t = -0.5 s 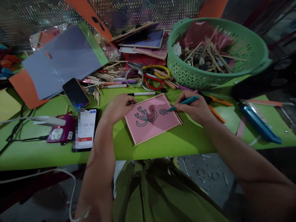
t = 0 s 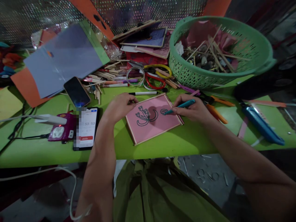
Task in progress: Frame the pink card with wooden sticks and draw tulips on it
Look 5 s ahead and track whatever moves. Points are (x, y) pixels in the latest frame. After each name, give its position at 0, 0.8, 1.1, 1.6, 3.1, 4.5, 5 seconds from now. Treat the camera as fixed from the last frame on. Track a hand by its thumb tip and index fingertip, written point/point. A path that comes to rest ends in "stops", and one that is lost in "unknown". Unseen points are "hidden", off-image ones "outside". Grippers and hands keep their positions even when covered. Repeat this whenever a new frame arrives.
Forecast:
teal marker pen: (180, 107) (185, 105) (180, 108) (183, 106) (184, 105) (192, 98) (185, 101)
right hand: (167, 111)/(174, 110) (170, 107)/(178, 107) (166, 112)/(174, 111) (170, 109)/(177, 109) (171, 107)/(178, 108) (181, 98)/(186, 99) (172, 103)/(180, 103)

